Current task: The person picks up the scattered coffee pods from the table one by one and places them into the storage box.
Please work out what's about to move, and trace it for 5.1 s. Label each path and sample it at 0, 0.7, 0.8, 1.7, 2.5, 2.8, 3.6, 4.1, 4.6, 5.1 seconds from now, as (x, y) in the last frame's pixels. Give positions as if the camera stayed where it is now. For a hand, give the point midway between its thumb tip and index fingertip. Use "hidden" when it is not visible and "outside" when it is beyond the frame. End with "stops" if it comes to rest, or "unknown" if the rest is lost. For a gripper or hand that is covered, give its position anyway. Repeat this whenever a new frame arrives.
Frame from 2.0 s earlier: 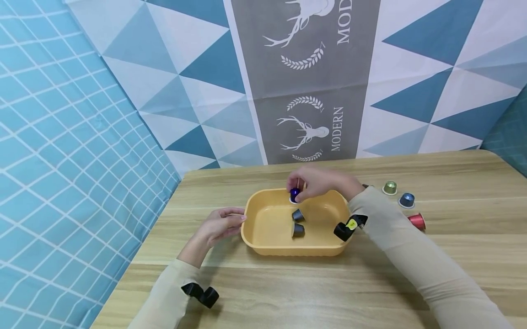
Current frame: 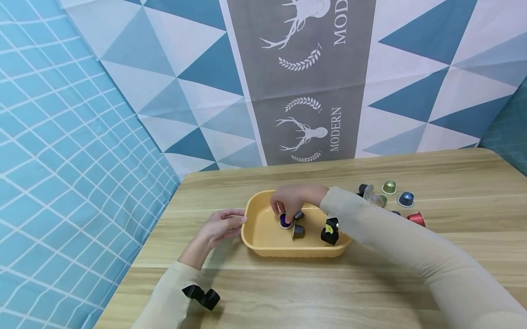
dark gray coffee pod: (395, 213) (395, 213) (395, 213) (395, 213) (395, 213) (395, 213) (395, 213) (387, 219) (388, 219) (381, 213)
right hand: (279, 220) (284, 208) (287, 207) (312, 202) (343, 204) (355, 206) (380, 216) (384, 221) (386, 223) (379, 216)

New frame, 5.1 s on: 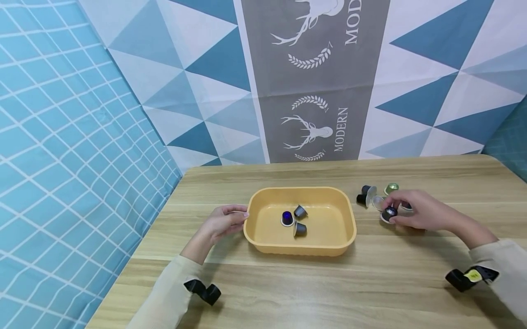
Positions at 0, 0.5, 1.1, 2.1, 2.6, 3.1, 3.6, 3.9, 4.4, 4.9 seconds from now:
dark gray coffee pod: (389, 214) (381, 208) (367, 199) (349, 195) (332, 191) (322, 190) (316, 193) (310, 198) (306, 210) (308, 217)
right hand: (384, 217) (376, 211) (363, 202) (343, 198) (327, 193) (316, 192) (313, 194) (307, 200) (304, 211) (305, 218)

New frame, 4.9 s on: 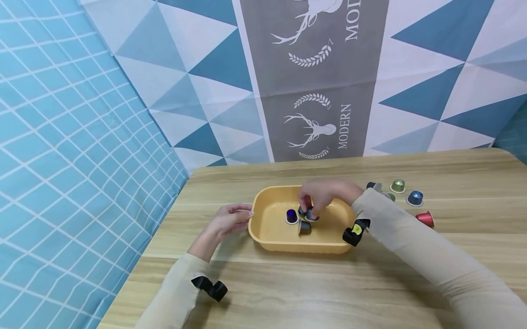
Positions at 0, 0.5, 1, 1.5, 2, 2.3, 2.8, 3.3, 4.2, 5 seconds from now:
red coffee pod: (425, 219) (425, 219) (425, 219) (425, 219) (425, 219) (425, 219) (425, 219) (425, 219) (421, 218) (414, 211)
right hand: (308, 215) (312, 217) (312, 211) (318, 205) (340, 204) (360, 206) (392, 210) (405, 217) (415, 224) (407, 218)

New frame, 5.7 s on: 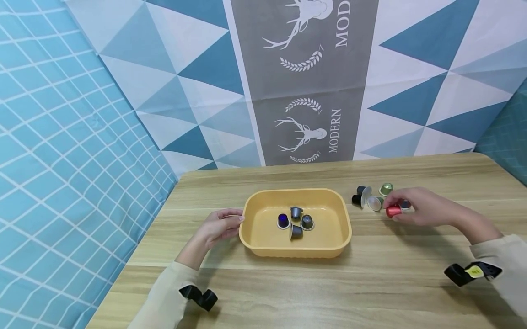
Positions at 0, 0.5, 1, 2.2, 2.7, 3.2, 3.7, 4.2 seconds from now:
red coffee pod: (394, 210) (390, 210) (385, 209) (376, 200) (360, 193) (345, 192) (335, 195) (328, 196)
right hand: (387, 217) (381, 215) (378, 215) (370, 206) (353, 199) (340, 198) (329, 201) (322, 201)

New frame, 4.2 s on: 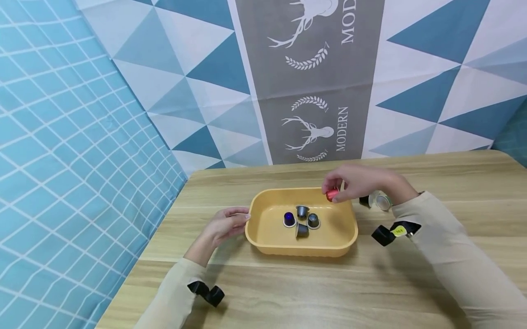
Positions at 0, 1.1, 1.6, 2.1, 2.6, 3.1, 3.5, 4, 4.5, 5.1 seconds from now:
red coffee pod: (333, 195) (307, 201) (299, 207) (296, 217) (306, 219) (312, 228) stops
right hand: (327, 200) (302, 204) (296, 209) (294, 219) (304, 225) (304, 226) (306, 215) (320, 212) (333, 207) (354, 200)

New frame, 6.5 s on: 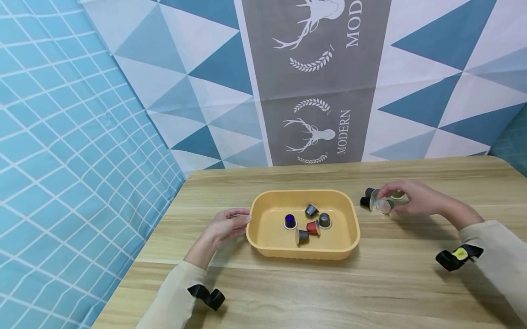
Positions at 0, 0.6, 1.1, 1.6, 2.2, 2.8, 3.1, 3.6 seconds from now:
gray-green coffee pod with silver lid: (385, 206) (385, 206) (385, 204) (386, 203) (387, 200) (389, 200) (389, 198) (379, 196)
right hand: (383, 208) (382, 210) (384, 208) (385, 206) (386, 203) (386, 203) (386, 202) (375, 198)

